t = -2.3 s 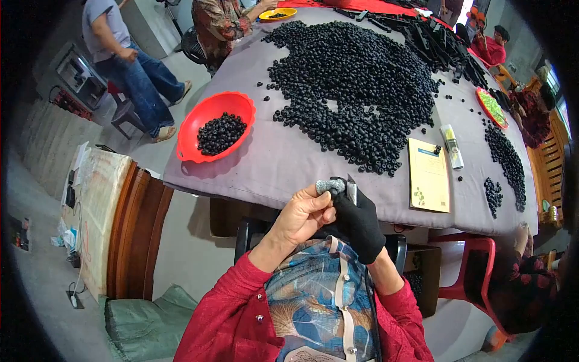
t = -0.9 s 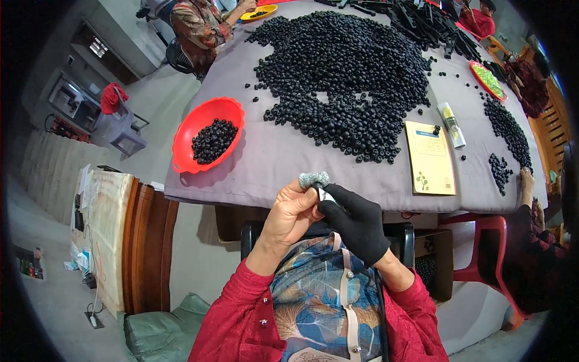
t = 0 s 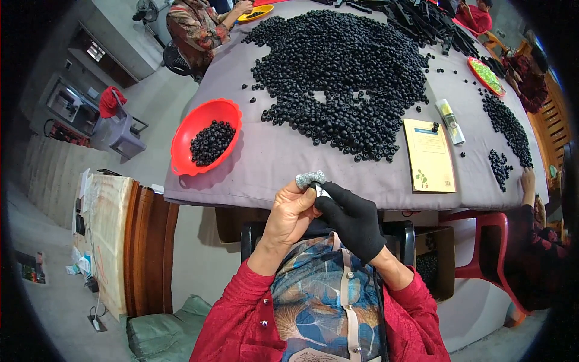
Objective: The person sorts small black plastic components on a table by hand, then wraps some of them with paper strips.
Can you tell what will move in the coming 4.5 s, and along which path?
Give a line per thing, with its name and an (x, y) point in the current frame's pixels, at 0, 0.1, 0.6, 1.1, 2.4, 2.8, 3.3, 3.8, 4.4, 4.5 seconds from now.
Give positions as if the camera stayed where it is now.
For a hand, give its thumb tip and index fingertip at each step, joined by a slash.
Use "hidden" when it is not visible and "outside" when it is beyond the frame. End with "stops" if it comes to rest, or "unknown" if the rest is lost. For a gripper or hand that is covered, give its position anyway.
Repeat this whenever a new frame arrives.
small metal trimming blade: (322, 192) (322, 192) (323, 190) (321, 192) (325, 184) (329, 182) (338, 175) (345, 176) (340, 184) (341, 183)
small black plastic ring: hidden hidden hidden hidden hidden hidden (324, 168) (331, 183) stops
left hand: (312, 188)/(317, 177) (312, 189)/(317, 178) (313, 189)/(318, 178) (310, 185)/(315, 176) (237, 130)/(228, 118) (321, 148)/(316, 140) (324, 171)/(325, 162) (333, 189)/(331, 173) (315, 177)/(325, 175) (319, 180)/(328, 179)
right hand: (323, 204)/(322, 185) (323, 204)/(322, 185) (324, 202)/(323, 184) (322, 204)/(321, 185) (329, 203)/(324, 188) (332, 201)/(329, 185) (334, 189)/(335, 173) (338, 187)/(333, 180) (329, 187)/(324, 182) (330, 189)/(328, 182)

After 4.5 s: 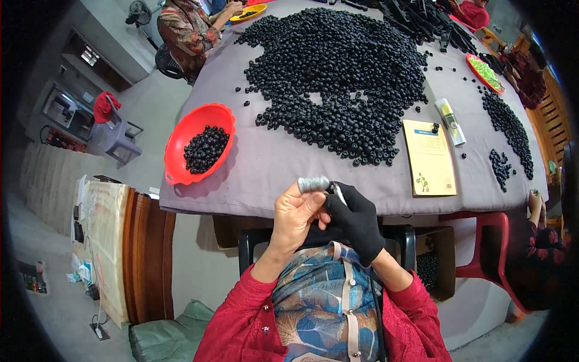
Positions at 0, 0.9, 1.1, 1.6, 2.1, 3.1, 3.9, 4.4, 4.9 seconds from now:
small metal trimming blade: (339, 193) (343, 199) (342, 195) (325, 211) (325, 209) stops
small black plastic ring: (326, 192) (324, 202) (316, 199) stops
left hand: (316, 191)/(326, 189) (322, 208)/(326, 196) (313, 202)/(321, 192) (311, 203)/(318, 189) (313, 204)/(319, 190) stops
right hand: (329, 200)/(326, 191) (327, 209)/(329, 191) (333, 209)/(334, 189) (324, 223)/(325, 199) (324, 222)/(324, 199) (324, 220)/(324, 199) stops

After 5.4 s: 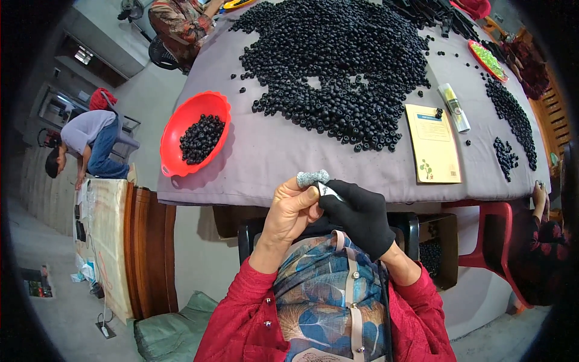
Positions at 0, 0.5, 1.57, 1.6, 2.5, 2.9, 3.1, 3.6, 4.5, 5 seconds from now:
small metal trimming blade: (327, 191) (324, 196) (327, 184) (327, 184) (333, 176) (342, 175) (342, 171) (344, 167) (346, 179) (348, 182)
small black plastic ring: hidden hidden hidden hidden hidden hidden hidden (331, 150) (326, 187) (330, 195)
small black plastic ring: hidden hidden hidden hidden hidden hidden hidden (338, 143) (322, 143) (322, 143)
left hand: (314, 187)/(322, 177) (309, 189)/(318, 176) (319, 188)/(324, 180) (320, 187)/(325, 181) (318, 146)/(315, 138) (352, 145)/(347, 138) (347, 140)/(344, 134) (329, 148)/(334, 146) (324, 195)/(326, 180) (323, 197)/(330, 185)
right hand: (327, 203)/(326, 184) (324, 210)/(325, 185) (327, 198)/(327, 183) (328, 197)/(328, 183) (333, 196)/(334, 179) (342, 191)/(340, 175) (341, 191)/(341, 173) (345, 185)/(340, 169) (331, 208)/(326, 184) (336, 191)/(340, 170)

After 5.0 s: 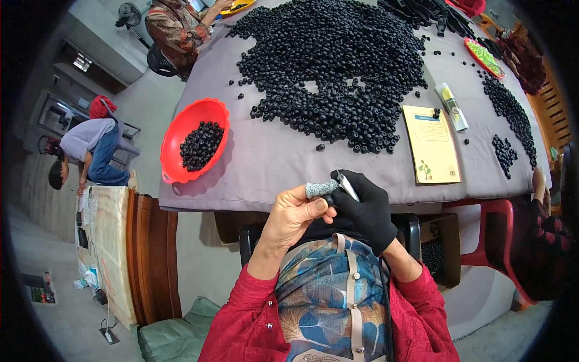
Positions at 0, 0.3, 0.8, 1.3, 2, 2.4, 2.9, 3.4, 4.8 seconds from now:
small metal trimming blade: (346, 186) (348, 186) (334, 194) (326, 200) stops
small black plastic ring: (328, 199) (330, 199) (316, 189) (314, 190) (315, 189) (313, 191) (315, 194) (316, 193) (315, 189)
left hand: (322, 201)/(328, 189) (327, 203)/(332, 190) (309, 193)/(320, 184) (309, 193)/(319, 181) (310, 193)/(321, 182) (311, 194)/(321, 185) (314, 197)/(323, 186) (317, 197)/(324, 187) (309, 192)/(320, 182)
right hand: (335, 195)/(338, 174) (334, 199)/(341, 171) (333, 207)/(332, 188) (327, 214)/(327, 190) stops

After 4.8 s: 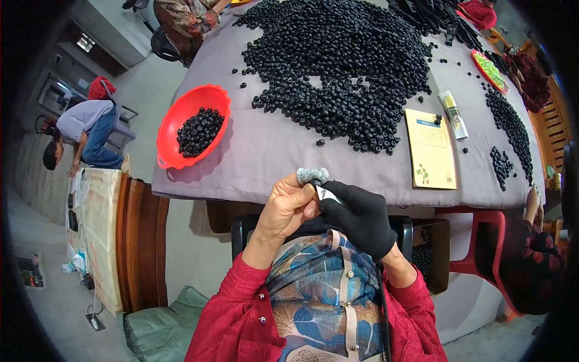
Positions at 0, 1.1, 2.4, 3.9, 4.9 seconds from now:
small metal trimming blade: (325, 194) (324, 189) (335, 172) (329, 196) (326, 194)
small black plastic ring: (320, 142) (320, 142) (320, 142) (317, 183) (318, 184)
left hand: (309, 186)/(320, 176) (312, 186)/(320, 176) (304, 149)/(301, 142) (313, 186)/(319, 173) (316, 188)/(323, 173)
right hand: (326, 206)/(326, 185) (324, 201)/(324, 184) (337, 192)/(334, 177) (330, 208)/(330, 185) (327, 206)/(327, 185)

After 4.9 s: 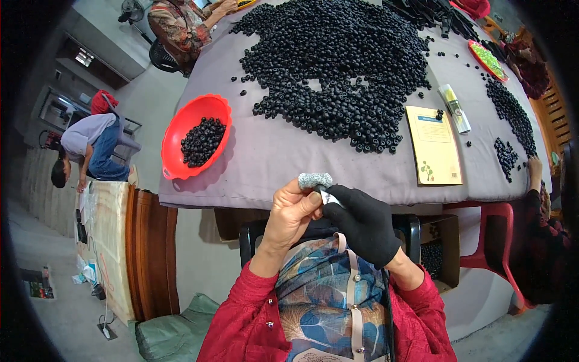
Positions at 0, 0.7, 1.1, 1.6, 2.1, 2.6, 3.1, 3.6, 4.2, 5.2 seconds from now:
small metal trimming blade: (328, 198) (328, 197) (328, 197) (328, 199) (328, 198) (328, 197) (331, 189) (326, 196) (326, 196) (347, 186)
right hand: (330, 210)/(330, 189) (329, 210)/(328, 188) (329, 210)/(328, 190) (330, 211)/(328, 192) (330, 210)/(328, 191) (329, 208)/(327, 190) (334, 200)/(331, 189) (329, 207)/(327, 189) (329, 207)/(327, 190) (334, 196)/(335, 180)

